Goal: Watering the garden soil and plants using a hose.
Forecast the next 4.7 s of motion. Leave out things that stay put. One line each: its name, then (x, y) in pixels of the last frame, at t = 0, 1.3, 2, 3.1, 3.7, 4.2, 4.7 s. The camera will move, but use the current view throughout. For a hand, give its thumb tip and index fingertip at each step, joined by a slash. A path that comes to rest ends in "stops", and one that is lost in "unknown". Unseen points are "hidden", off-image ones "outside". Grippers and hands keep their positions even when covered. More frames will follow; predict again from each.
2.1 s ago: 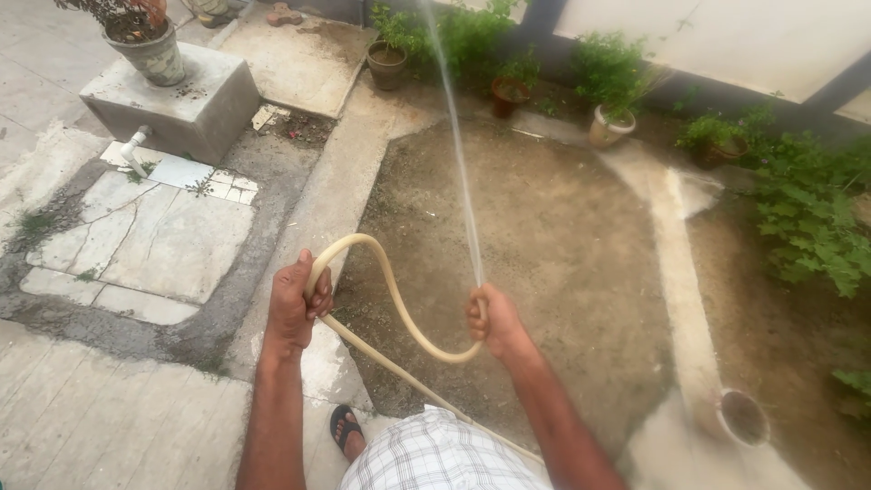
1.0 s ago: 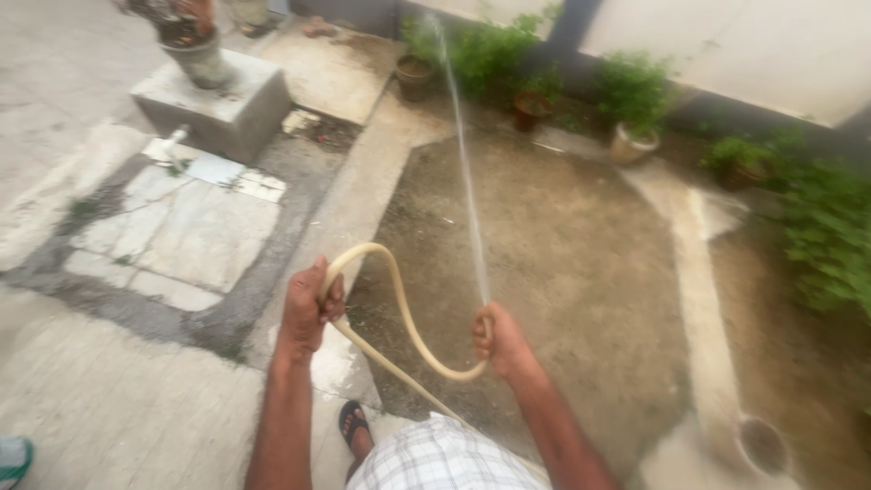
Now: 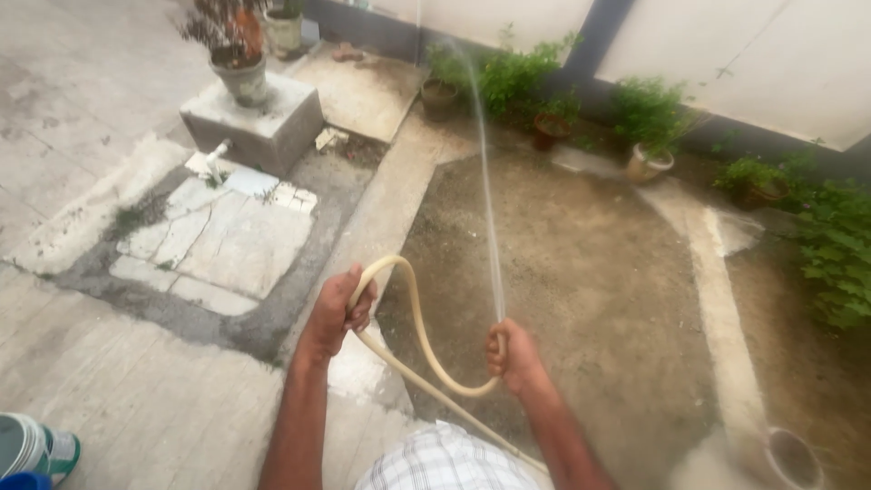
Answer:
beige garden hose: (419, 323) (368, 356) (368, 356) (398, 377) (399, 370) stops
left hand: (355, 268)/(371, 299) (296, 297)/(299, 343) (290, 302)/(295, 348) (305, 333)/(307, 382) (312, 314)/(313, 359) (313, 315)/(314, 363) (295, 317)/(316, 353)
right hand: (495, 329)/(496, 335) (442, 363)/(444, 371) (449, 359)/(449, 365) (480, 372)/(480, 378) (480, 374)/(478, 379) (475, 376)/(475, 378) (473, 369)/(473, 374)

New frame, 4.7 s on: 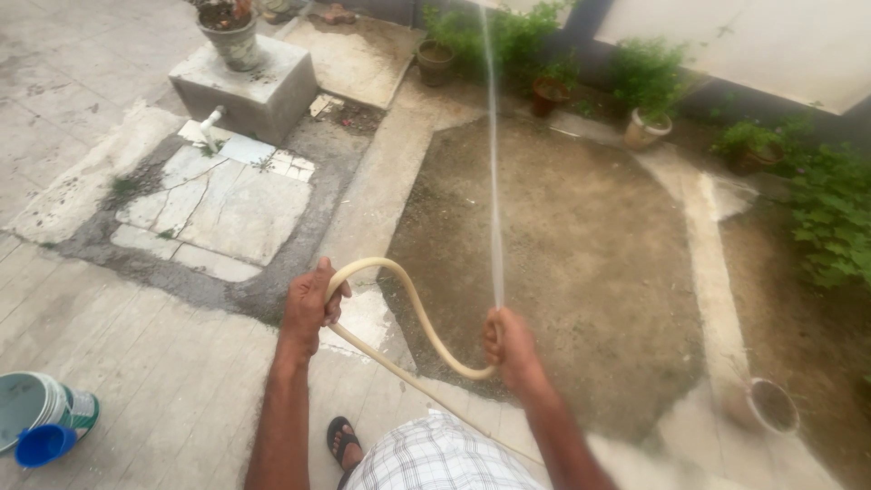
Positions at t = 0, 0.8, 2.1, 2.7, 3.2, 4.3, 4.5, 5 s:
beige garden hose: (419, 312) (363, 242) (379, 190) (390, 171) (388, 164) (386, 157) stops
left hand: (323, 261)/(343, 297) (264, 230)/(291, 261) (301, 180)/(331, 204) (323, 161)/(348, 187) stops
right hand: (492, 316)/(491, 320) (431, 230)/(431, 234) (434, 172)/(436, 178) (438, 153)/(438, 154) (438, 142)/(437, 145) (436, 120)/(435, 122) stops

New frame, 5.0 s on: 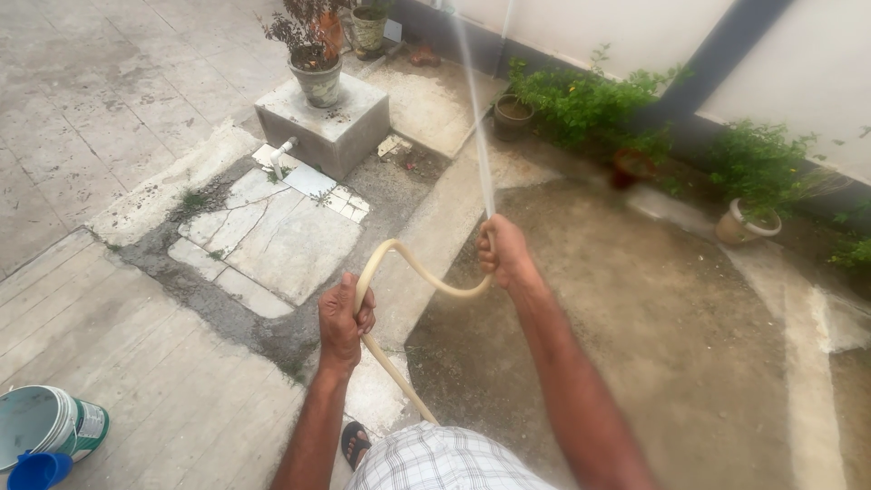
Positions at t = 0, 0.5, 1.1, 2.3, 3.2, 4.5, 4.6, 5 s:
right hand: (484, 230)/(483, 229) (483, 231)/(483, 234) (481, 236)/(479, 237) (481, 238)/(479, 239) (471, 240)/(472, 240) (480, 251)/(477, 250) (482, 252)/(481, 252) (484, 255)/(482, 255)

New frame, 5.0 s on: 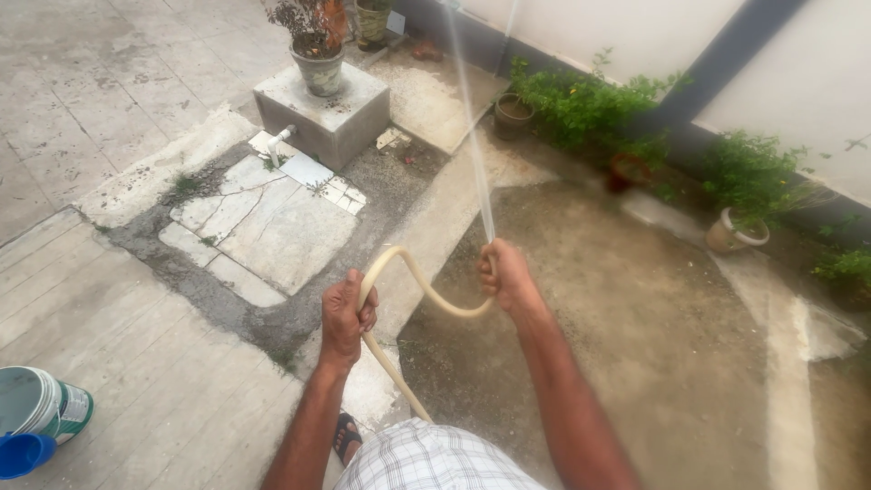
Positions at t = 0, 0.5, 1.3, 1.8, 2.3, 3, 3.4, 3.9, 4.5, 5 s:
right hand: (485, 252)/(484, 253) (483, 260)/(482, 260) (484, 271)/(483, 271) (487, 267)/(486, 267) (485, 268)/(483, 267) (494, 250)/(491, 248) (495, 250)/(490, 248) (495, 253)/(491, 253) (485, 256)/(485, 255) (494, 237)/(492, 235)

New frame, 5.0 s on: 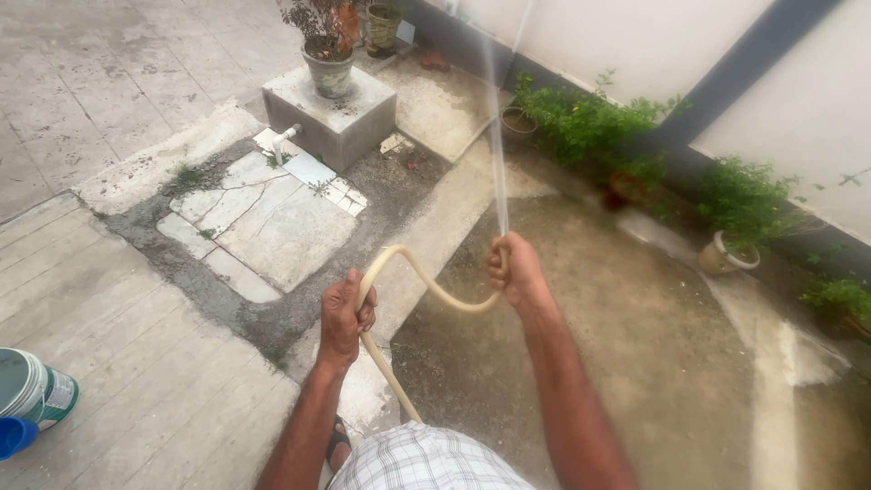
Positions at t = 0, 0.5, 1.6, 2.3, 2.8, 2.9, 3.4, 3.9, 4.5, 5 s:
beige garden hose: (423, 275) (423, 273) (428, 274) (419, 283) (397, 303) stops
left hand: (351, 275)/(372, 305) (352, 276)/(373, 306) (352, 280)/(372, 310) (350, 283)/(369, 313) (342, 291)/(362, 321) stops
right hand: (497, 245)/(494, 244) (493, 240)/(490, 240) (495, 236)/(494, 236) (478, 254)/(478, 255) (448, 285)/(452, 289) (446, 284)/(451, 291) (445, 284)/(447, 288) (441, 285)/(441, 289) stops

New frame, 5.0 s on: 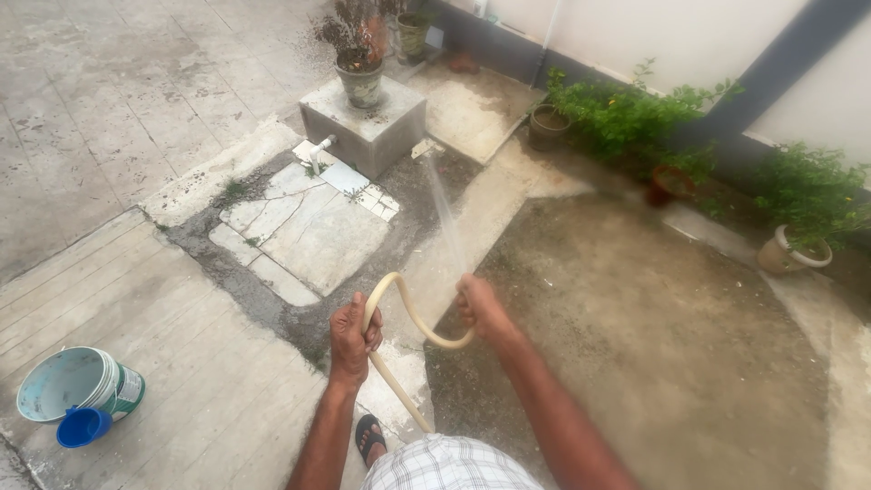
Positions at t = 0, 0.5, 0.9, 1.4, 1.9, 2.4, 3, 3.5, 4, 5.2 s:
right hand: (460, 289)/(460, 291) (450, 291)/(454, 295) (443, 298)/(446, 301) (462, 290)/(464, 292) (465, 284)/(464, 288) (464, 278)/(463, 280) (457, 286)/(459, 290) (457, 289)/(459, 293) (468, 283)/(468, 285) (458, 284)/(459, 288)

